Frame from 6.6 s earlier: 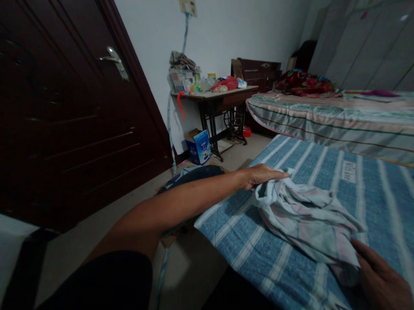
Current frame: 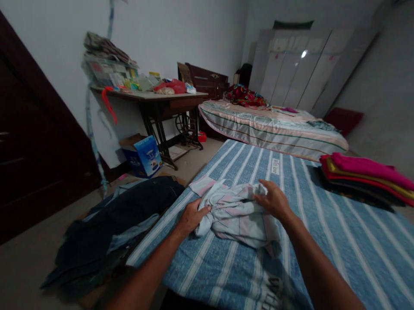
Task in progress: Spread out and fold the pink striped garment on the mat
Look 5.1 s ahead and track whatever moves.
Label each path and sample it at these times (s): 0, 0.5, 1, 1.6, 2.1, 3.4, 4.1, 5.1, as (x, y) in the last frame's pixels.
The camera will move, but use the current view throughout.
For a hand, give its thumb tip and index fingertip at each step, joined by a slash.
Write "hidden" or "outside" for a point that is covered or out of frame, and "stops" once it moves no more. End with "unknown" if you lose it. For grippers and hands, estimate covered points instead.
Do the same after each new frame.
pale long-sleeved shirt with pink stripes: (238, 213) (239, 196) (255, 174) (259, 216) (264, 214) (269, 176) (247, 225) (238, 230)
left hand: (210, 207)/(209, 207) (205, 179)/(206, 175) (226, 121)/(224, 116) (231, 192)/(227, 196) (243, 202)/(235, 209) (200, 97)/(194, 94) (209, 193)/(202, 195) (196, 205)/(194, 206)
right hand: (255, 196)/(256, 187) (273, 173)/(274, 175) (311, 173)/(311, 173) (304, 214)/(306, 218) (311, 214)/(311, 213) outside (323, 237)/(317, 244) (310, 294)/(309, 295)

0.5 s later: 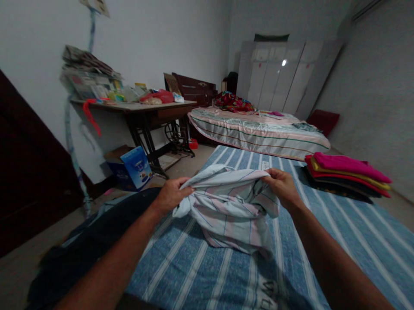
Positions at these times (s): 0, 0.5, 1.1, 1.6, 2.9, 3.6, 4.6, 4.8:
pale long-sleeved shirt with pink stripes: (230, 203) (242, 181) (252, 221) (257, 219) (253, 182) (241, 232) (231, 238) (238, 230)
left hand: (195, 189)/(197, 185) (212, 132)/(209, 127) (223, 199)/(220, 204) (236, 208)/(228, 217) (182, 113)/(178, 109) (201, 202)/(194, 205) (188, 217)/(185, 218) (190, 203)/(189, 208)
right hand: (261, 177)/(262, 180) (292, 176)/(294, 176) (293, 215)/(296, 218) (300, 214)/(300, 213) (392, 210)/(388, 202) (312, 236)/(308, 243) (305, 295)/(303, 296) (320, 266)/(317, 276)

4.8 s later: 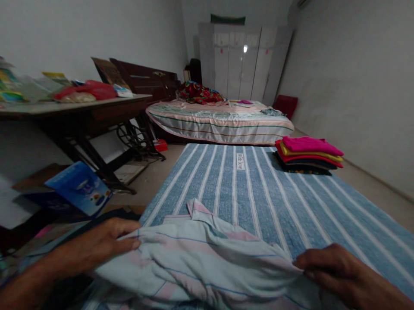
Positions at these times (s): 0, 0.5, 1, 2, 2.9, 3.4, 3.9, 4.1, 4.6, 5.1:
pale long-sleeved shirt with pink stripes: (210, 263) (220, 179) (226, 181) (227, 189) (233, 186) (236, 189) (235, 188) (233, 182) (232, 183) (226, 188)
left hand: (141, 242)/(142, 249) (198, 139)/(192, 131) (205, 205)/(205, 201) (202, 209)/(202, 203) (178, 173)/(176, 177) (196, 160)/(193, 151) (206, 162)/(208, 163) (196, 160)/(197, 161) (209, 197)/(206, 200) (186, 215)/(189, 213)
right hand: (305, 281)/(304, 292) (274, 147)/(278, 142) (219, 209)/(216, 194) (302, 207)/(304, 203) (271, 232)/(262, 229) unknown

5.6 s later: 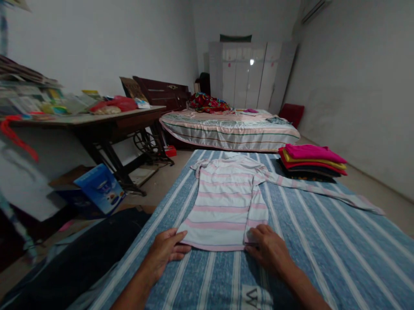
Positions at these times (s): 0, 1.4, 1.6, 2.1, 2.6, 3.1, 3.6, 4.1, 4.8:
pale long-sleeved shirt with pink stripes: (228, 198) (235, 203) stops
left hand: (189, 232)/(187, 232) (178, 249)/(170, 253) (179, 245)/(172, 251) (183, 234)/(178, 238) (182, 234)/(177, 239) (173, 249)/(167, 254) (170, 247)/(165, 249) (223, 271)/(228, 259) (223, 248)/(223, 254)
right hand: (251, 245)/(251, 237) (307, 260)/(308, 266) (308, 257)/(312, 269) (298, 250)/(300, 242) (252, 263)/(248, 261) (257, 276)/(250, 276) (253, 275)/(247, 278) (255, 266)/(249, 269) (263, 258)/(255, 251)

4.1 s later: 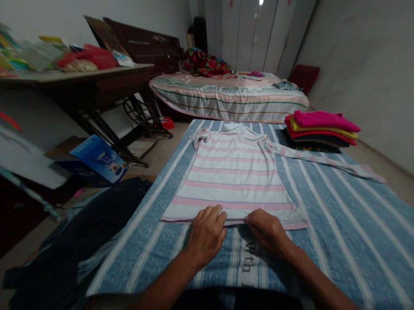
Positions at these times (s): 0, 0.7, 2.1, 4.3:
pale long-sleeved shirt with pink stripes: (235, 171) (233, 170) (233, 172) (231, 158)
left hand: (222, 228)/(227, 219) (222, 210)/(222, 215) (173, 215)/(186, 205) (200, 179)/(208, 171)
right hand: (252, 224)/(246, 226) (260, 218)/(252, 212) (313, 232)/(296, 220) (247, 174)/(241, 172)

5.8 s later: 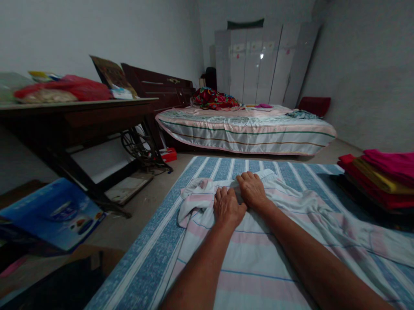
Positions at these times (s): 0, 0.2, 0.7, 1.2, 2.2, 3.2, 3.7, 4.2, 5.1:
pale long-sleeved shirt with pink stripes: (254, 241) (254, 241) (258, 238) (257, 241) (259, 242) (257, 242) (255, 241) (256, 240) (265, 237)
left hand: (242, 203)/(234, 191) (239, 197)/(234, 190) (215, 179)/(216, 174) (206, 190)/(203, 191) (195, 202)/(186, 202) (206, 188)/(203, 188) (205, 184)/(207, 184) (219, 194)/(215, 185) (245, 191)/(239, 182)
right hand: (241, 183)/(240, 182) (245, 179)/(243, 177) (233, 190)/(234, 190) (231, 192)/(233, 190) (232, 192)/(234, 191) (232, 192)/(234, 191) (232, 192)/(234, 190) (233, 191)/(235, 189) (322, 198)/(322, 201)

